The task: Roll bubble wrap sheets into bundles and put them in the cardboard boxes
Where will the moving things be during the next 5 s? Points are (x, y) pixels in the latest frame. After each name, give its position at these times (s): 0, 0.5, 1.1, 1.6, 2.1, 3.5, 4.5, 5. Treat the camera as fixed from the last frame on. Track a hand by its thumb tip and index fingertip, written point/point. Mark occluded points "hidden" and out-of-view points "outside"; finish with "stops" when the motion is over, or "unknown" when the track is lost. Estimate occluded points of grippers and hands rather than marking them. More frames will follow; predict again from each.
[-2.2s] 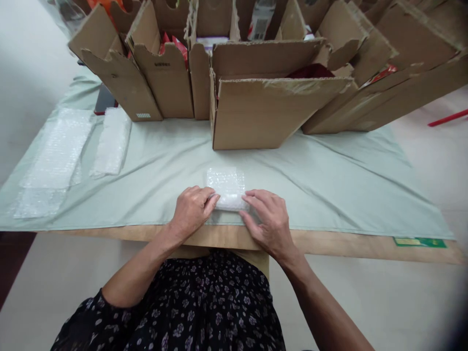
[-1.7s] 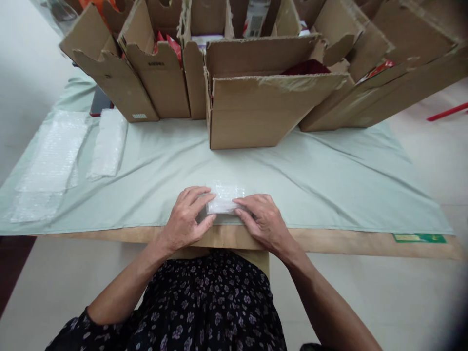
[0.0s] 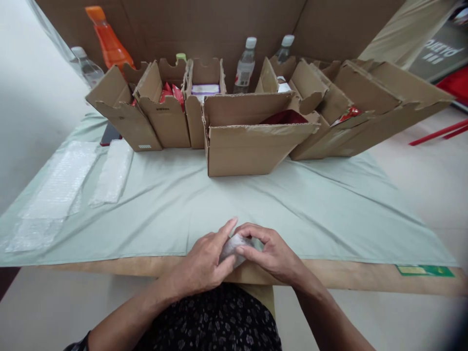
rolled bubble wrap bundle: (234, 249) (259, 240) (280, 84) (277, 132) (253, 140) hidden (267, 121) (267, 121)
cardboard box with dark red and white pouch: (250, 137) (255, 138) (252, 138) (249, 138) (250, 137) (253, 142) (280, 197) (237, 169)
left hand: (233, 256)/(236, 216) (219, 143)/(226, 120) (220, 153)/(226, 155) (218, 155)/(225, 156) (220, 153)/(225, 156) (228, 152)/(214, 130) (232, 225)/(220, 188) (230, 234)/(209, 193)
right hand: (235, 245)/(236, 247) (269, 229)/(271, 235) (297, 67)/(299, 73) (289, 127)/(287, 127) (272, 137)/(271, 140) (274, 152)/(278, 136) (297, 220)/(304, 208) (285, 150)/(277, 135)

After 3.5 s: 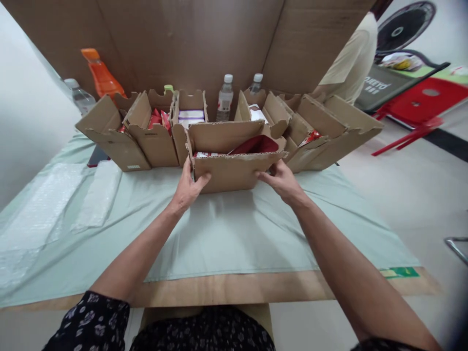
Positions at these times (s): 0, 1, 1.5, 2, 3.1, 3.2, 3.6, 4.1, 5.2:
cardboard box with dark red and white pouch: (234, 161) (258, 221) (221, 192) (224, 170) (236, 154) (234, 149) (235, 138) (229, 121) (229, 121)
left hand: (211, 171)/(199, 151) (216, 243)/(204, 207) (217, 251)/(195, 212) (239, 246)/(229, 205) (246, 218)/(242, 184) (246, 209)/(241, 177) (246, 192)/(242, 166) (242, 183)/(239, 166) (251, 230)/(254, 215)
right hand: (252, 170)/(256, 155) (274, 233)/(280, 221) (259, 170)/(254, 156) (252, 135)/(242, 128) (256, 151)/(242, 155) (255, 154)/(243, 159) (246, 158)/(242, 158) (248, 159)/(244, 159) (276, 139)/(276, 128)

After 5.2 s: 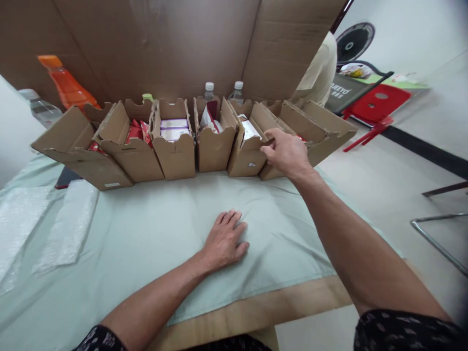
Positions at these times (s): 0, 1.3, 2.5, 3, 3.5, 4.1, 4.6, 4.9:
cardboard box with white and purple packs: (175, 142) (173, 140) (224, 187) (208, 177) stops
folded bubble wrap sheet: (68, 223) (68, 223) (68, 223) (73, 213) (181, 252) (183, 247) (216, 253) (220, 266)
left hand: (246, 244)/(247, 226) (247, 243)/(245, 227) (182, 219)/(175, 192) (72, 244)/(72, 239) (246, 314)/(237, 264) (159, 282)/(169, 248) (173, 252)/(181, 247) (181, 255)/(180, 258)
right hand: (263, 146)/(261, 136) (187, 145)/(180, 144) (242, 212)/(247, 204) (235, 207)/(236, 200) (246, 212)/(242, 207) (223, 263)/(215, 265) (260, 268)/(250, 267) (253, 268)/(246, 262)

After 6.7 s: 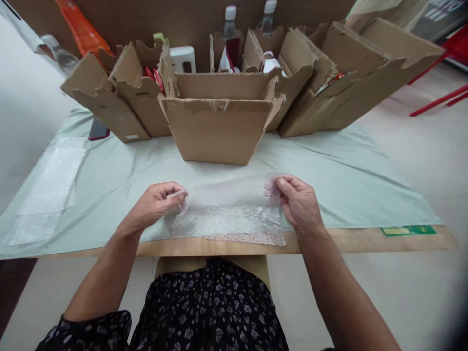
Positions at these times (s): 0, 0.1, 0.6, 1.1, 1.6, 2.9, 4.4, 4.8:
folded bubble wrap sheet: (228, 210) (227, 202) (224, 195) (224, 195) (224, 195) (226, 197) (228, 198) (230, 197)
left hand: (185, 195)/(184, 203) (181, 189)/(181, 194) (180, 170)/(170, 152) (191, 161)/(184, 140) (188, 169)/(186, 151) (214, 210)/(215, 188) (185, 216)/(192, 210) (187, 199)/(187, 206)
right hand: (273, 177)/(272, 180) (270, 169)/(268, 172) (258, 162)/(263, 150) (242, 141)/(247, 129) (262, 155)/(257, 149) (239, 198)/(237, 182) (275, 199)/(269, 203) (275, 197)/(273, 201)

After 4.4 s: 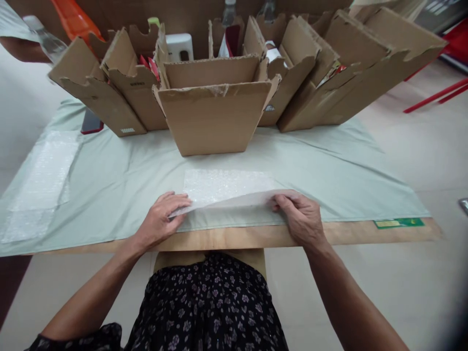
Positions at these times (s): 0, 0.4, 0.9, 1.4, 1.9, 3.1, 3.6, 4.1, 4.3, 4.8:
folded bubble wrap sheet: (228, 193) (229, 192) (227, 191) (230, 189) (230, 191) (227, 192) (235, 198) (238, 198) (235, 202) (234, 203)
left hand: (184, 211)/(191, 205) (187, 194)/(186, 201) (187, 190)/(186, 196) (191, 190)/(186, 170) (221, 199)/(223, 181) (186, 184)/(187, 186) (188, 189)/(188, 180) (188, 193)/(190, 192) (188, 193)/(187, 194) (191, 205)/(194, 195)
right hand: (275, 194)/(268, 198) (274, 192)/(272, 196) (266, 188)/(268, 194) (282, 191)/(287, 175) (237, 197)/(233, 182) (261, 187)/(263, 187) (271, 190)/(275, 179) (270, 194)/(277, 174) (270, 202)/(277, 181) (273, 215)/(270, 198)

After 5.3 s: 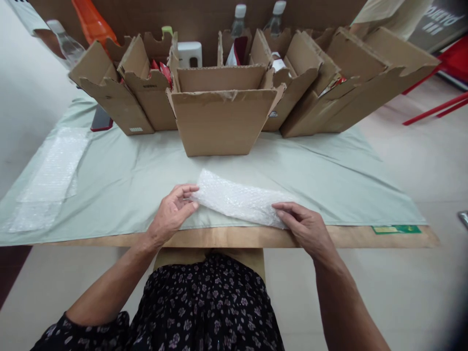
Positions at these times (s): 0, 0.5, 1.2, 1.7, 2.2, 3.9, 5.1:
folded bubble wrap sheet: (240, 202) (244, 204) (245, 207) (248, 202) (252, 40) (223, 96) (223, 93)
left hand: (196, 202)/(197, 190) (221, 233)/(223, 224) (206, 203)/(208, 197) (200, 200)/(212, 196) (181, 81)/(185, 65) (211, 88)/(197, 101) (186, 123)/(176, 108)
right hand: (278, 210)/(271, 207) (282, 212)/(279, 208) (279, 212)/(275, 210) (282, 208)/(277, 205) (298, 59)/(295, 40) (229, 88)/(249, 103) (267, 137)/(274, 122)

